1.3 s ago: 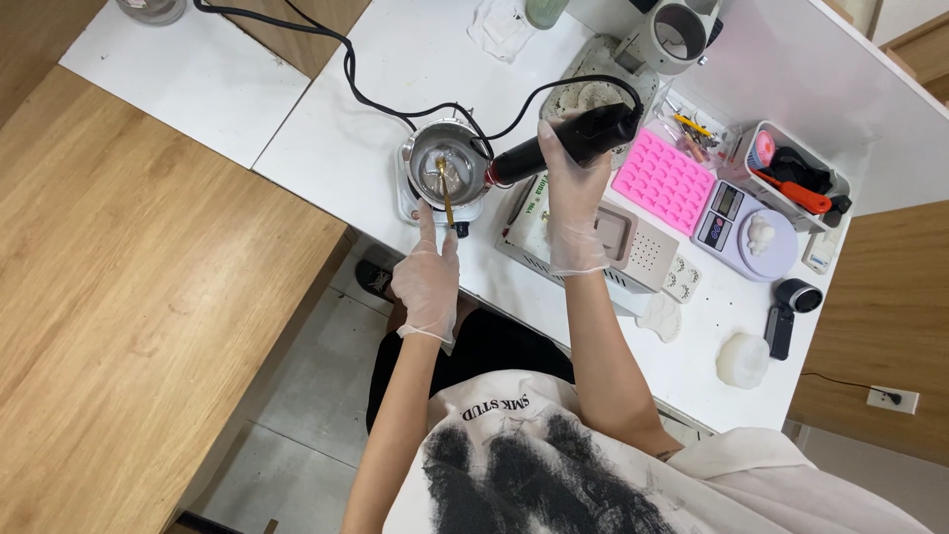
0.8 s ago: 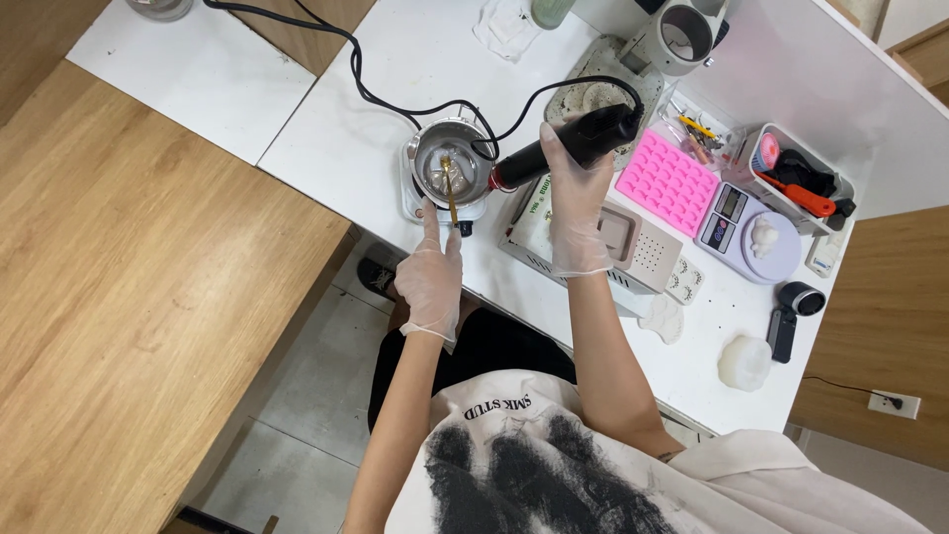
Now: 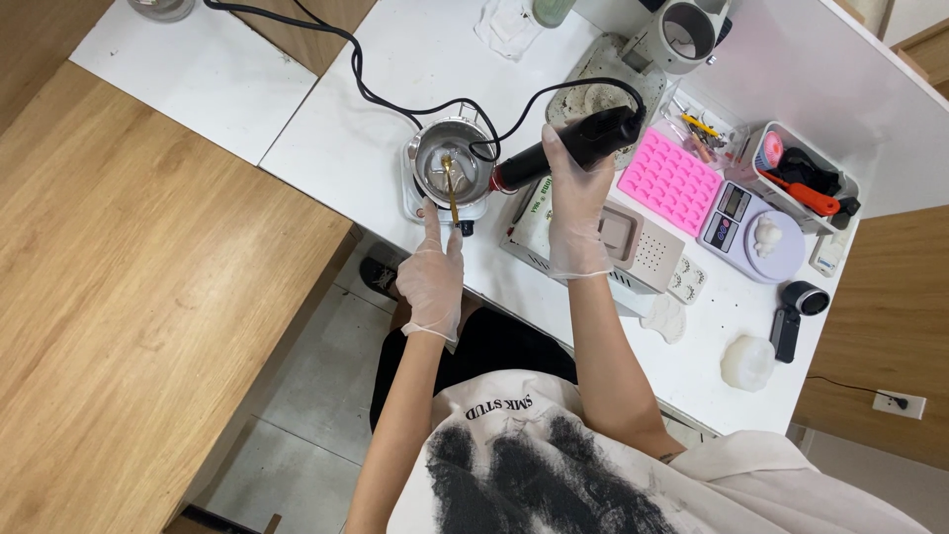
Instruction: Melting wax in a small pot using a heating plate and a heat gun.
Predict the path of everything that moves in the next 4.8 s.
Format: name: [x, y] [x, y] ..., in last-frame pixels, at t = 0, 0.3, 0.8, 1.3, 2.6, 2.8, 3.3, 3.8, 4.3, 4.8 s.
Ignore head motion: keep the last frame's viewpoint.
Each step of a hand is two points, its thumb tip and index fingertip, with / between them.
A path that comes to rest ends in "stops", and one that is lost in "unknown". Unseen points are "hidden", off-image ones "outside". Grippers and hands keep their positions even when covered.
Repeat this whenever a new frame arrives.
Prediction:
black corded heat gun: [568, 147] [570, 149] [565, 151] [567, 149] [567, 134] [565, 132] [564, 132] [560, 132] [550, 134] [552, 133]
left hand: [459, 234]/[422, 198] [457, 234]/[421, 198] [460, 234]/[424, 199] [464, 235]/[431, 199] [472, 241]/[441, 204] stops
right hand: [548, 133]/[571, 122] [551, 132]/[572, 123] [545, 134]/[570, 125] [540, 134]/[567, 119] [544, 121]/[579, 104] [542, 119]/[577, 102] [541, 120]/[567, 103] [537, 123]/[568, 103] [531, 123]/[553, 106] [554, 113]/[559, 108]

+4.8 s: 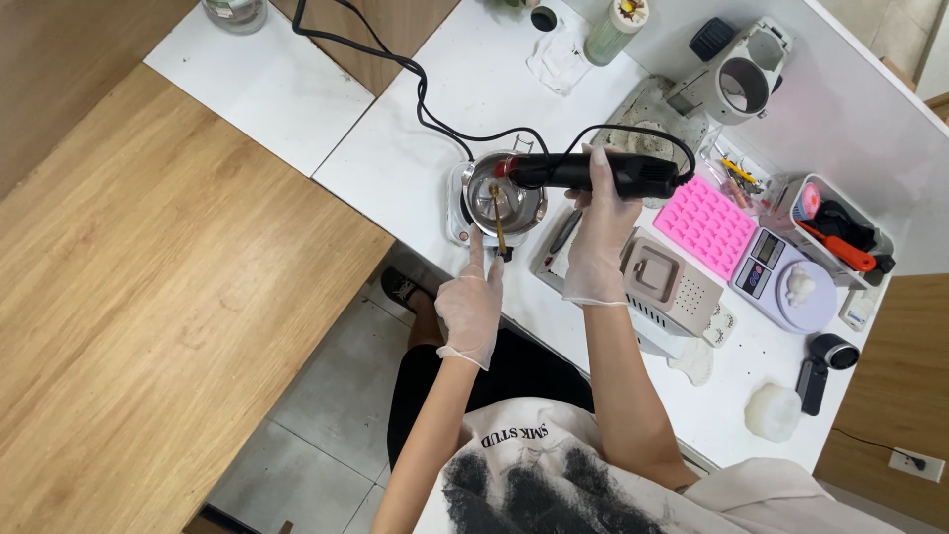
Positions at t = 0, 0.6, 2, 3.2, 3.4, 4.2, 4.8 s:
black corded heat gun: [587, 172] [591, 175] [591, 178] [588, 184] [587, 184] [584, 180] [548, 124]
right hand: [592, 154]/[596, 149] [610, 154]/[602, 155] [590, 161]/[596, 155] [579, 172]/[587, 161] [579, 171]/[586, 161] [565, 172]/[593, 152] [521, 139]/[544, 88]

